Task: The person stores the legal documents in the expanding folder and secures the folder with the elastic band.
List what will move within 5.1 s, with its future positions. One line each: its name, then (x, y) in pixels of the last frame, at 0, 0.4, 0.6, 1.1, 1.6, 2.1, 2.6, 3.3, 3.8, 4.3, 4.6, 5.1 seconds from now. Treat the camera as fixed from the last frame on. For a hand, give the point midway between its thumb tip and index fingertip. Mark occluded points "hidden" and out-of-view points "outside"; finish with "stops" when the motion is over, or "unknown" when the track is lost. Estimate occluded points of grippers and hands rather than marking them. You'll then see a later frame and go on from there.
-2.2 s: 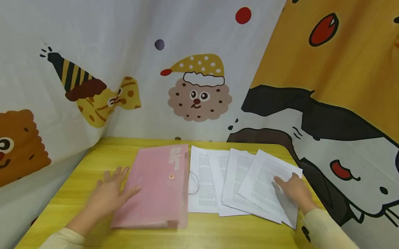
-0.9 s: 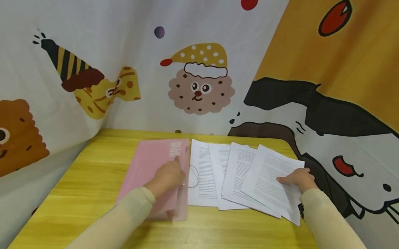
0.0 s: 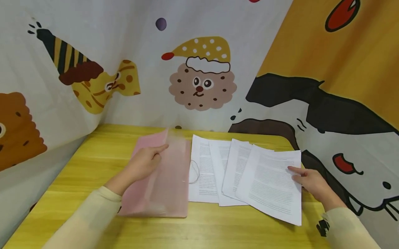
pink expanding folder: (158, 177) (159, 179) (160, 179) (159, 177) (162, 176) (161, 178) (159, 179) (156, 180) (155, 179) (155, 185) (155, 186) (158, 188)
stack of printed documents: (272, 182) (252, 154) (230, 160) (219, 175) (231, 180) (227, 174) (223, 174) (219, 177) (217, 170) (217, 181) (214, 191) (218, 183)
left hand: (164, 149) (161, 148) (162, 149) (162, 147) (166, 148) (166, 150) (166, 151) (164, 153) (160, 151) (166, 159) (168, 160) (172, 168)
right hand: (294, 171) (274, 149) (253, 150) (238, 161) (247, 166) (245, 161) (241, 160) (235, 160) (235, 158) (232, 165) (228, 172) (233, 168)

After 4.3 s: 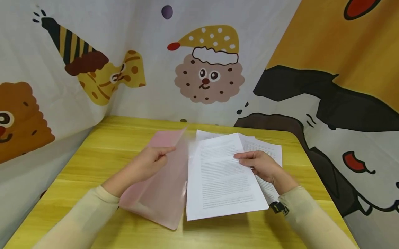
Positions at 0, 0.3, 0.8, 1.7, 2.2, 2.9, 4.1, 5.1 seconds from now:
pink expanding folder: (160, 178) (160, 179) (163, 181) (161, 180) (161, 180) (164, 177) (162, 174) (165, 172)
stack of printed documents: (222, 176) (218, 186) (223, 178) (224, 184) (224, 193) (240, 186) (246, 146) (214, 163)
left hand: (171, 152) (173, 154) (177, 162) (175, 158) (174, 156) (167, 150) (159, 144) (166, 139)
right hand: (237, 160) (233, 167) (239, 164) (238, 167) (234, 174) (250, 166) (269, 148) (238, 156)

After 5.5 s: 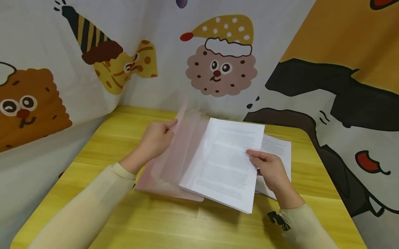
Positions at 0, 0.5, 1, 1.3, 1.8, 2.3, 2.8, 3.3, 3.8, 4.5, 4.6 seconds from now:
pink expanding folder: (175, 156) (175, 157) (176, 156) (177, 156) (177, 159) (175, 159) (173, 159) (175, 159) (176, 162) (174, 166) (173, 166)
stack of printed documents: (226, 163) (228, 161) (226, 162) (234, 163) (236, 146) (227, 157) (239, 168) (272, 170) (255, 173) (221, 172) (219, 169)
left hand: (175, 125) (176, 128) (176, 127) (174, 127) (174, 129) (173, 126) (168, 126) (166, 126) (171, 130) (180, 132) (181, 132)
right hand: (249, 154) (250, 151) (243, 156) (252, 157) (255, 141) (247, 150) (255, 158) (282, 157) (265, 156) (234, 159) (233, 158)

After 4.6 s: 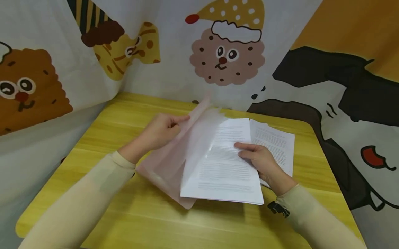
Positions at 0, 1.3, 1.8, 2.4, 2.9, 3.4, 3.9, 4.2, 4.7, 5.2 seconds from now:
pink expanding folder: (176, 156) (187, 154) (192, 154) (192, 155) (183, 158) (178, 162) stops
stack of printed documents: (221, 160) (203, 155) (202, 157) (205, 158) (194, 159) (188, 168) (189, 168) (189, 167) (188, 166) (182, 172)
stack of printed documents: (273, 146) (273, 146) (273, 146) (273, 155) (275, 153) (291, 156) (291, 148) (278, 156) (265, 181) (240, 172)
left hand: (184, 121) (197, 124) (198, 128) (202, 133) (187, 129) (176, 130) (178, 131) (177, 131) (177, 128) (183, 130)
right hand: (237, 149) (220, 142) (223, 147) (295, 152) (294, 149) (309, 145) (300, 140) (285, 143) (270, 161) (246, 156)

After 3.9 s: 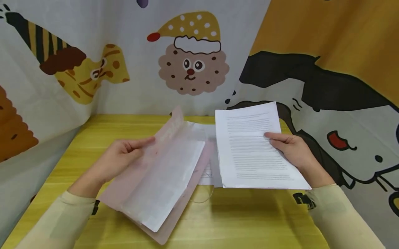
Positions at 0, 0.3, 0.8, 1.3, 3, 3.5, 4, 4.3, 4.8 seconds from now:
stack of printed documents: (256, 147) (243, 157) (233, 183) (210, 178) (171, 167) (177, 171) (168, 171) (165, 171) (161, 174)
stack of printed documents: (213, 159) (213, 159) (213, 159) (213, 159) (213, 159) (230, 150) (227, 153) (228, 156) (233, 158)
left hand: (151, 145) (150, 145) (150, 142) (156, 144) (164, 143) (171, 152) (165, 150) (160, 149) (157, 147)
right hand: (270, 137) (257, 142) (245, 161) (224, 160) unknown

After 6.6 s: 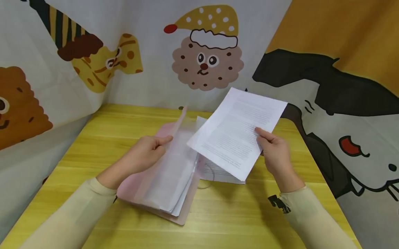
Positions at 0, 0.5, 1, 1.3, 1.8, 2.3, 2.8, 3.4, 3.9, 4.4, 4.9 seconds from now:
stack of printed documents: (173, 172) (159, 188) (168, 203) (156, 193) (160, 196) (159, 191) hidden hidden hidden hidden (173, 207)
stack of printed documents: (238, 132) (206, 168) (201, 157) (196, 170) (207, 165) (205, 173) (204, 182) (201, 179) (198, 176) (202, 179) (199, 163)
left hand: (169, 142) (171, 140) (171, 141) (172, 143) (173, 146) (174, 146) (188, 165) (188, 164) (184, 156) (183, 153) (182, 151)
right hand: (258, 133) (230, 159) (221, 150) (214, 156) (223, 156) (221, 162) (219, 170) (215, 170) (214, 164) (217, 166) (216, 156)

